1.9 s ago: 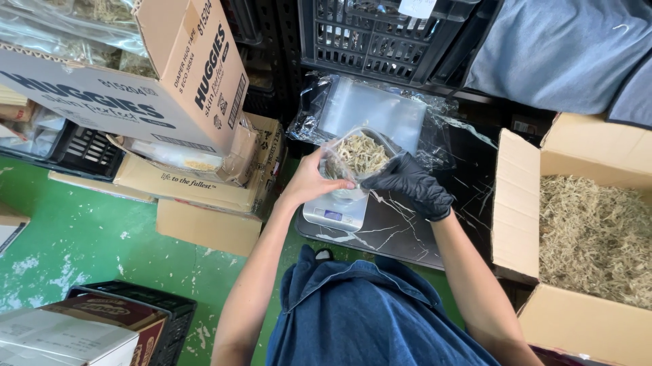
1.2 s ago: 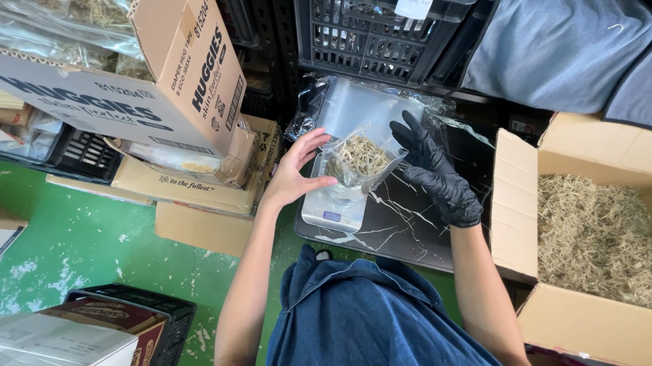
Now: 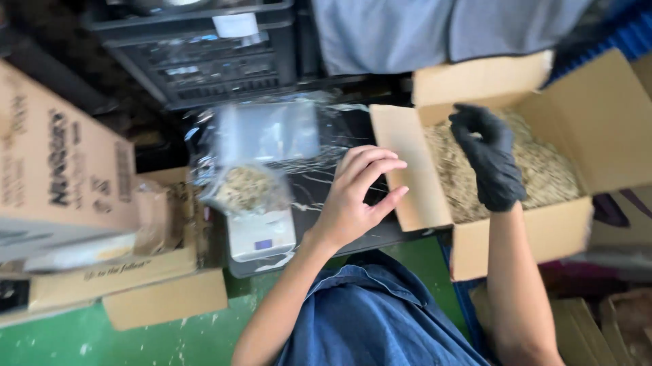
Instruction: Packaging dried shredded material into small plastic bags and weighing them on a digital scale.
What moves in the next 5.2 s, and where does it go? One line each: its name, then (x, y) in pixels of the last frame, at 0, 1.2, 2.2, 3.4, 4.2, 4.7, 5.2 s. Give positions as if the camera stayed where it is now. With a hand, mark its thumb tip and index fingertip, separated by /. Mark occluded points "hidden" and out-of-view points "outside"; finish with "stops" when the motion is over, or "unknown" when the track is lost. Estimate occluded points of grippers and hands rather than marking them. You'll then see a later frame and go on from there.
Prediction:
small clear zip bag: (246, 189) (246, 189) (304, 182) (334, 181) stops
silver digital scale: (261, 226) (261, 226) (310, 214) (330, 217) stops
pinch of dried shreds: hidden hidden hidden (474, 155) (469, 156) (478, 145) (346, 160)
left hand: (406, 186)/(404, 166) (246, 238)/(198, 235) (344, 224)/(311, 228) (297, 217)/(286, 227) (294, 217)/(291, 222) (287, 214)/(285, 215) (282, 205)/(281, 209)
right hand: (449, 123)/(455, 105) (460, 177)/(459, 161) (455, 162)/(455, 143) (464, 160)/(465, 145) (464, 167)/(463, 153) (474, 155)/(467, 141) (351, 167)/(337, 156)

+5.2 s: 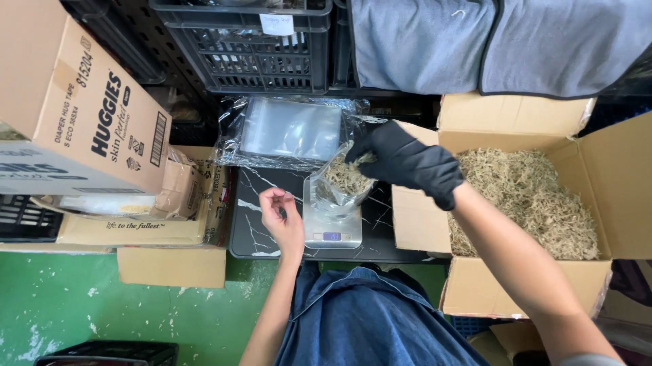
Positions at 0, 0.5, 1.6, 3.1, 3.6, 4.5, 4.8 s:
small clear zip bag: (343, 180) (343, 180) (345, 176) (355, 172) (347, 173) stops
left hand: (286, 193)/(284, 195) (284, 170)/(283, 172) (313, 125)/(314, 125) (340, 168)/(342, 166) (302, 184)/(307, 184) (310, 182)/(314, 183) (312, 181)/(317, 182)
right hand: (358, 170)/(347, 157) (316, 178)/(307, 162) (358, 169)/(350, 166) (371, 155)/(369, 147) (407, 157)/(407, 150) (352, 177)/(346, 172) (361, 168)/(357, 163)

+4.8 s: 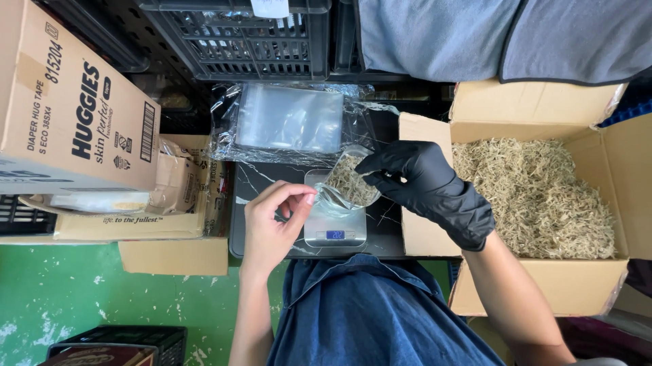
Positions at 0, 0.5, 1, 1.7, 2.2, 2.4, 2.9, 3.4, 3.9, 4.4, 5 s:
small clear zip bag: (348, 182) (348, 182) (348, 182) (344, 184) (343, 176) (338, 188) (326, 193) (328, 196) (324, 197) (305, 209) (299, 204)
left hand: (312, 193)/(317, 193) (334, 187)/(337, 182) (319, 193)/(320, 177) (337, 189)/(331, 155) (321, 169)/(334, 159) (306, 164)/(325, 162) (276, 163)/(294, 161) (317, 185)/(317, 182) (311, 180)/(312, 186) (293, 194)/(293, 199) (262, 235)/(270, 237)
right hand: (365, 176)/(361, 171) (528, 189)/(541, 178) (362, 193)/(363, 197) (354, 194)/(350, 195) (360, 182)/(361, 136) (348, 157)/(354, 150) (355, 151)/(361, 152) (335, 162)/(334, 157) (328, 165)/(331, 160) (319, 176)/(310, 181) (293, 150)/(288, 162)

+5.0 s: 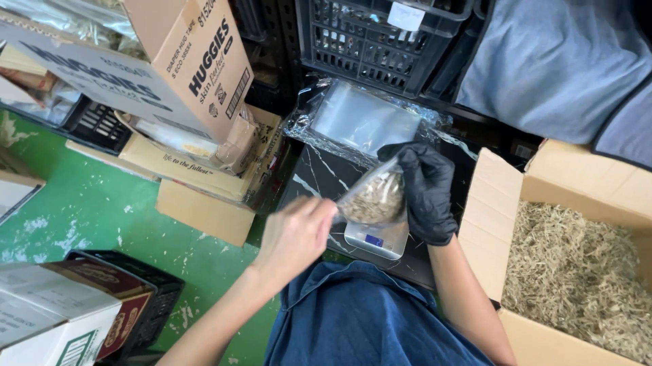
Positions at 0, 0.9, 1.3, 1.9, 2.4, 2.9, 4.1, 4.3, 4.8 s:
small clear zip bag: (375, 196) (324, 173) stops
small clear zip bag: hidden hidden (399, 127) (410, 246) (402, 252) (396, 231) (411, 209) (435, 185) (431, 171)
left hand: (327, 213)/(332, 218) (310, 189)/(300, 185) (338, 209)/(313, 175) (402, 272)/(403, 270) (412, 254)/(396, 261) (405, 231)/(399, 240) (424, 209)/(423, 211) (446, 219)/(440, 223) (405, 150)/(398, 124)
right hand: (393, 146)/(383, 155) (371, 119)/(372, 120) (499, 112)/(459, 119) (433, 229)/(423, 198) (409, 234)/(402, 238) (410, 215)/(417, 199) (426, 210)/(415, 194) (428, 213)/(420, 195) (437, 215)/(430, 195)

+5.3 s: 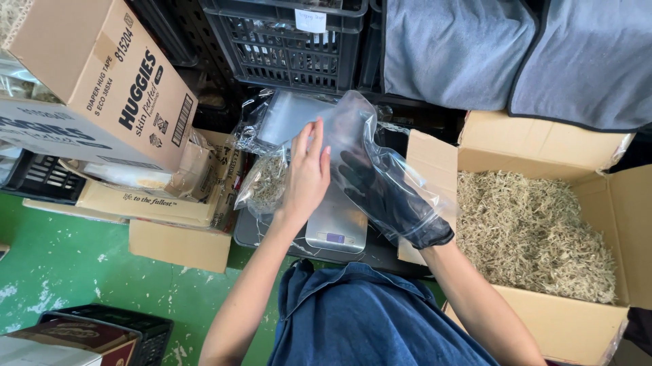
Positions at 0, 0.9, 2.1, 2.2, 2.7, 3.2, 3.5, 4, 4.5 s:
small clear zip bag: (373, 166) (360, 190) (407, 198) (410, 195) (414, 213) (535, 182) (591, 191) (525, 207) (530, 199)
clump of dried shreds: hidden hidden hidden hidden hidden hidden hidden (563, 247) (579, 203)
left hand: (327, 148)/(323, 121) (290, 165)/(292, 172) (334, 194)/(324, 176) (378, 217)/(362, 171) (459, 290)/(540, 245) (530, 258)/(538, 123) (590, 250)/(582, 153) (534, 248)/(527, 190) (543, 242)/(550, 197)
right hand: (371, 196)/(360, 167) (342, 210)/(345, 187) (434, 247)/(443, 209) (437, 243)/(446, 210) (475, 256)/(472, 230) (534, 277)/(568, 234) (516, 278)/(531, 238) (525, 258)/(535, 245) (560, 208)/(588, 184)

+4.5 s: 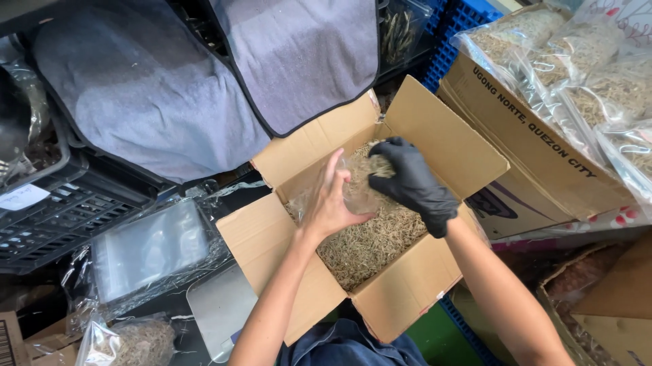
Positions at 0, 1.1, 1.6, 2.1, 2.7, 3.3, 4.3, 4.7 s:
clump of dried shreds: (375, 169) (376, 169) (366, 175) (356, 185) hidden hidden hidden hidden
left hand: (375, 217)/(350, 183) (371, 214)/(360, 165) (379, 212)/(350, 186) (370, 215)/(343, 190) (359, 220)/(331, 196) (366, 219)/(336, 188) (352, 222)/(319, 192) (352, 225)/(318, 192)
right hand: (368, 181)/(369, 152) (377, 185)/(378, 138) (363, 188)/(348, 166) (363, 188)/(349, 174) (394, 227)/(378, 190) (398, 190)/(393, 166) (373, 195)/(370, 161) (371, 226)/(365, 183)

